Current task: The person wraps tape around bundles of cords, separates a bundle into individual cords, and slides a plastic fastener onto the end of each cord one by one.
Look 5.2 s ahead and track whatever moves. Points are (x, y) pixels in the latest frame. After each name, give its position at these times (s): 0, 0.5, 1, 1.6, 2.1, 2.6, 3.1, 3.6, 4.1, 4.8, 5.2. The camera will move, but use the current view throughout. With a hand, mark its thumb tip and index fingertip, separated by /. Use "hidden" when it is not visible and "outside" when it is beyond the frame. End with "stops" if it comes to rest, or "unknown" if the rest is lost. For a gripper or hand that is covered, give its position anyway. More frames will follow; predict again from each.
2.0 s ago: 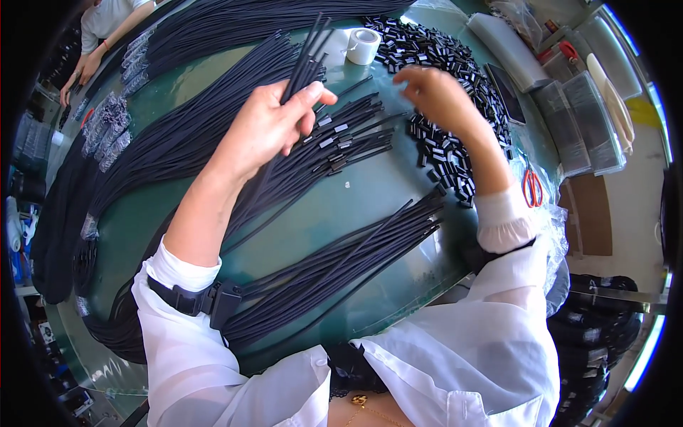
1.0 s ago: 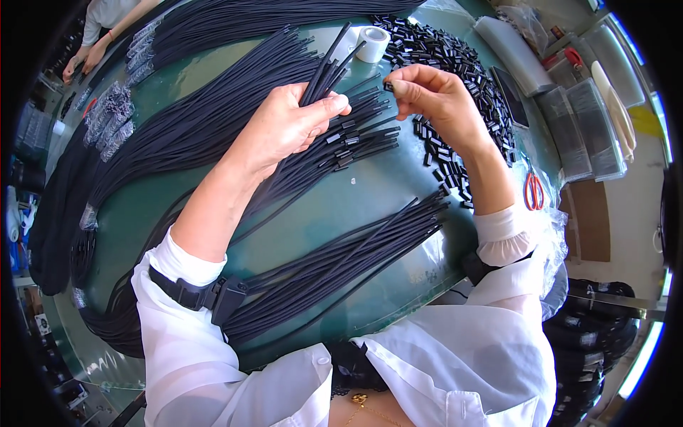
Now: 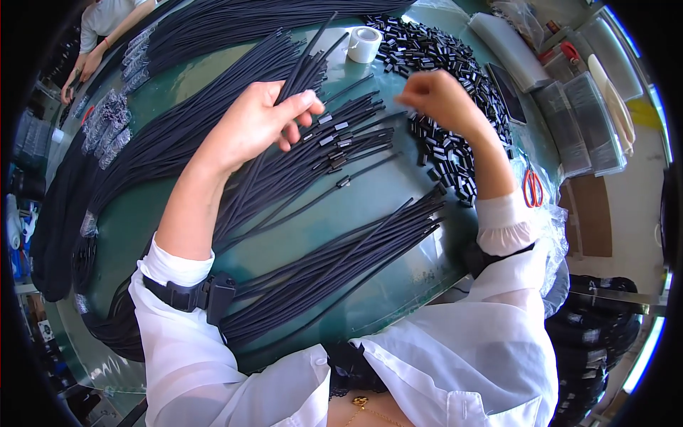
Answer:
small bunch of black cords: (291, 83) (299, 83) (307, 89) (324, 87) (270, 98) (281, 89) (287, 94) (279, 85) (288, 93) (304, 98) (279, 89)
black plastic fastener: hidden (382, 67) (365, 83) (332, 124) hidden hidden hidden hidden hidden hidden hidden
black plastic fastener: hidden hidden hidden hidden hidden (379, 70) (377, 85) hidden hidden hidden hidden
black plastic fastener: hidden hidden hidden hidden hidden hidden hidden hidden (381, 65) (327, 117) hidden
left hand: (317, 102)/(314, 114) (323, 94)/(321, 108) (335, 104)/(331, 113) (335, 111)/(331, 127) (287, 118)/(281, 130) (306, 98)/(309, 108) (316, 107)/(313, 113) (305, 96)/(305, 112) (310, 102)/(314, 117) (327, 113)/(321, 131) (298, 102)/(294, 122)
right hand: (394, 97)/(406, 101) (384, 64)/(378, 57) (374, 77)/(366, 73) (343, 114)/(340, 113) (386, 94)/(386, 91) (387, 72)/(384, 64) (387, 78)/(381, 74) (397, 82)/(392, 76) (382, 70)/(380, 63) (342, 113)/(339, 112) (379, 99)/(375, 106)

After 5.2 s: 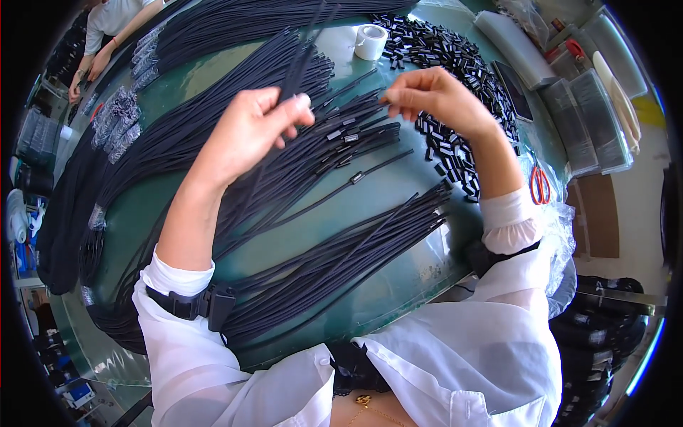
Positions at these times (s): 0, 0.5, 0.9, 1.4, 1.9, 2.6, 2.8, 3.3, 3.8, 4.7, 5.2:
small bunch of black cords: (291, 83) (291, 84) (293, 91) (299, 96) (312, 102) (290, 85) (294, 88) (295, 93) (328, 92) (292, 77) (300, 87)
black plastic fastener: hidden hidden (370, 77) (368, 85) (347, 113) hidden hidden hidden hidden hidden hidden
black plastic fastener: hidden hidden hidden hidden hidden (374, 67) (368, 81) (365, 90) (336, 120) hidden hidden
left hand: (310, 95)/(306, 115) (318, 95)/(313, 109) (324, 102)/(316, 114) (328, 108)/(315, 117) (336, 111)/(333, 128) (312, 90)/(314, 97) (319, 94)/(316, 103) (322, 99)/(318, 102) (337, 106)/(337, 124) (316, 84)/(312, 94) (321, 95)/(312, 108)
right hand: (388, 94)/(385, 101) (404, 64)/(403, 58) (379, 69)/(369, 70) (380, 79)/(369, 78) (354, 110)/(343, 109) (377, 68)/(376, 65) (374, 75)/(370, 76) (372, 84)/(366, 85) (343, 117)/(337, 103) (401, 68)/(398, 64) (408, 59)/(394, 61)

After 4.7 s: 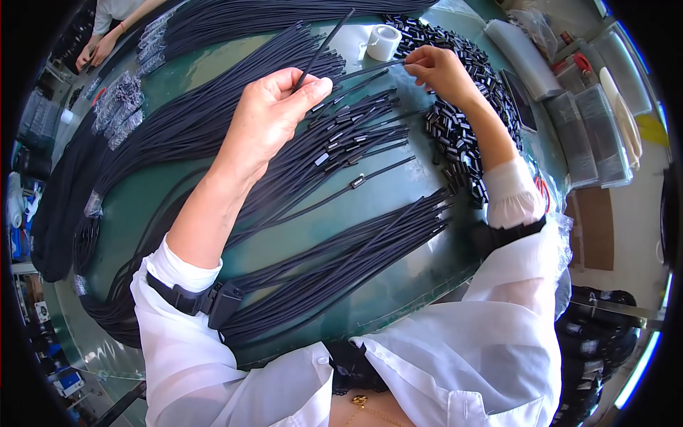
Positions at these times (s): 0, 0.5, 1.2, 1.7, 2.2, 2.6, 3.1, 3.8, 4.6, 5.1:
small bunch of black cords: (305, 73) (313, 83) (340, 103) (344, 73) (347, 93) (356, 116) hidden hidden hidden hidden
black cord bundle with fasteners: (299, 169) (299, 169) (299, 169) (299, 169) (299, 169) (299, 169) (299, 169) (241, 202) (260, 192) (246, 202)
thick bundle of black cords: (202, 113) (202, 113) (202, 113) (202, 113) (202, 113) (202, 113) (202, 113) (202, 113) (202, 113) (180, 112)
black plastic fastener: (407, 63) (410, 70) (359, 113) hidden hidden hidden hidden hidden hidden hidden
black plastic fastener: hidden hidden hidden hidden (406, 64) (364, 111) (309, 109) hidden hidden hidden
left hand: (330, 82)/(324, 91) (334, 93)/(324, 105) (354, 116)/(344, 133) (336, 94)/(343, 98) (341, 105)/(347, 104) (356, 111)/(358, 119) (269, 173)/(252, 137) (248, 233)/(223, 176) (291, 214)/(272, 149) (300, 119)/(272, 85)
right hand: (411, 71)/(409, 67) (423, 64)/(408, 64) (364, 116)/(355, 109) (431, 87)/(429, 78) (421, 58)/(413, 57) (386, 96)/(380, 87) (418, 89)/(410, 82) (362, 84)/(352, 82) (369, 97)/(352, 89) (380, 116)/(365, 109)

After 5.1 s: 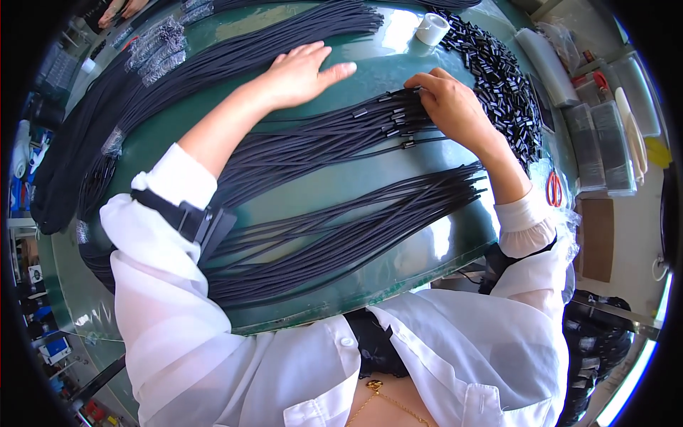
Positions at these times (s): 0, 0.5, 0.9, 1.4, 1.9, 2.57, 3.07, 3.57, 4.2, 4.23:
black cord bundle with fasteners: (293, 147) (316, 125) (323, 115) (327, 116) (326, 113) (323, 111) (318, 99) (250, 100) stops
bundle of plain black cords: (368, 217) (368, 217) (368, 217) (368, 217) (368, 217) (368, 217) (368, 217) (368, 217) (331, 217) (333, 215)
thick bundle of black cords: (222, 62) (232, 49) stops
left hand: (357, 78)/(327, 47) (324, 149)/(317, 109) (324, 139)/(322, 103) (327, 138)/(325, 103) (327, 139)/(325, 104) (327, 132)/(321, 100) (366, 116)/(375, 77) (236, 230)/(237, 179) (300, 270)/(299, 219) (322, 263)/(325, 211)
right hand: (427, 90)/(412, 82) (374, 91)/(359, 84) (430, 104)/(415, 81) (419, 75)/(404, 63) (420, 60)/(403, 56) (396, 81)/(386, 70) (455, 122)/(454, 113) (465, 195)/(465, 164) (446, 212)/(435, 194) (446, 213)/(434, 195)

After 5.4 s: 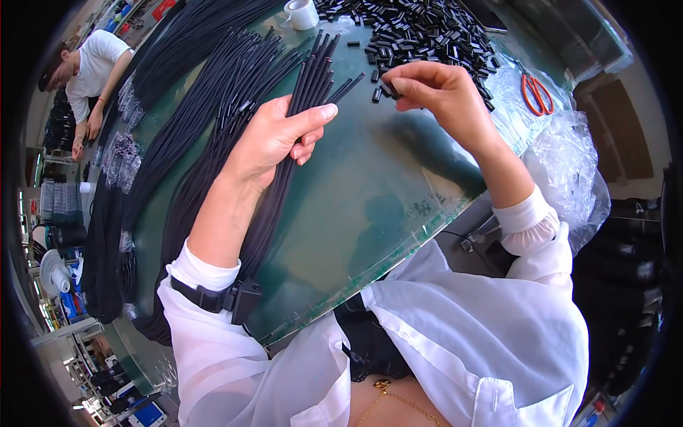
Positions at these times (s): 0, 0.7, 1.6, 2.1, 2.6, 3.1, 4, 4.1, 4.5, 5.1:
bundle of plain black cords: (297, 123) (305, 124) (283, 128) (275, 129) (280, 133) (297, 137) (266, 129) (264, 130) (258, 133) (256, 140)
single black cord: hidden (350, 111) (333, 250) stops
single black cord: hidden hidden (315, 97) (317, 117) (322, 123) (329, 141) (293, 249) stops
black plastic fastener: (388, 88) (382, 92) (379, 196) stops
black plastic fastener: hidden hidden (383, 100) (341, 99) (345, 110) (333, 140) (326, 206) stops
black plastic fastener: hidden hidden hidden hidden hidden hidden hidden hidden (336, 63) (305, 114)
left hand: (335, 113)/(323, 125) (341, 126)/(327, 134) (315, 118)/(308, 133) (308, 119)/(300, 127) (311, 129)/(307, 135) (330, 138)/(323, 148) (294, 127)/(297, 138) (294, 126)/(298, 139) (286, 132)/(286, 146) (284, 138)/(283, 139)
right hand: (395, 92)/(393, 86) (396, 84)/(392, 84) (399, 106)/(393, 93) (356, 95)/(350, 90) (359, 105)/(351, 101) (345, 137)/(341, 127) (370, 55)/(373, 47) (371, 55)/(373, 48) (342, 68)/(346, 60) (316, 98)/(316, 100)

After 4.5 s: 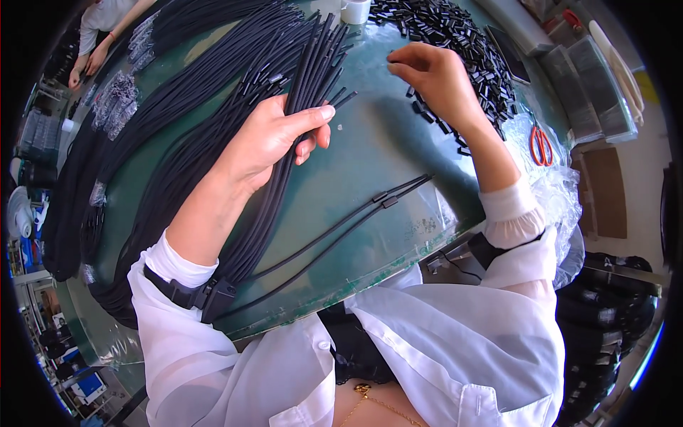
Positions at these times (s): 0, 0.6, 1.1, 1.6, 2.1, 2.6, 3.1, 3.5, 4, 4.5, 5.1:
bundle of plain black cords: (299, 105) (296, 110) (302, 113) (288, 105) (281, 109) (296, 117) (271, 102) (276, 110) (270, 114) (288, 128) (255, 115)
single black cord: (341, 102) (342, 108) (341, 122) (297, 194) stops
single black cord: hidden hidden hidden hidden (326, 104) (327, 120) (297, 201) stops
single black cord: hidden hidden hidden hidden hidden hidden hidden hidden (324, 104) (325, 131) (323, 182)
black plastic fastener: (391, 64) (364, 99) (348, 119) (331, 157) stops
black plastic fastener: hidden hidden hidden (394, 53) (356, 84) (331, 115) (335, 168) stops
black plastic fastener: hidden hidden hidden hidden hidden hidden hidden (404, 65) (353, 90) (333, 128) (361, 158)
left hand: (333, 111)/(326, 125) (334, 115)/(328, 117) (342, 118)/(334, 129) (315, 105)/(309, 123) (315, 109)/(313, 125) (326, 126)/(326, 133) (299, 107)/(299, 120) (310, 109)/(298, 123) (308, 112)/(295, 123) (320, 131)/(311, 135) (285, 109)/(292, 113)
right hand: (391, 71)/(395, 65) (377, 88)/(370, 91) (361, 108)/(356, 116) (400, 48)/(403, 42) (365, 82)/(354, 80) (332, 117)/(339, 121) (422, 87)/(433, 84) (410, 63)/(406, 56) (358, 90)/(357, 88) (340, 129)/(341, 124) (405, 118)/(395, 115)

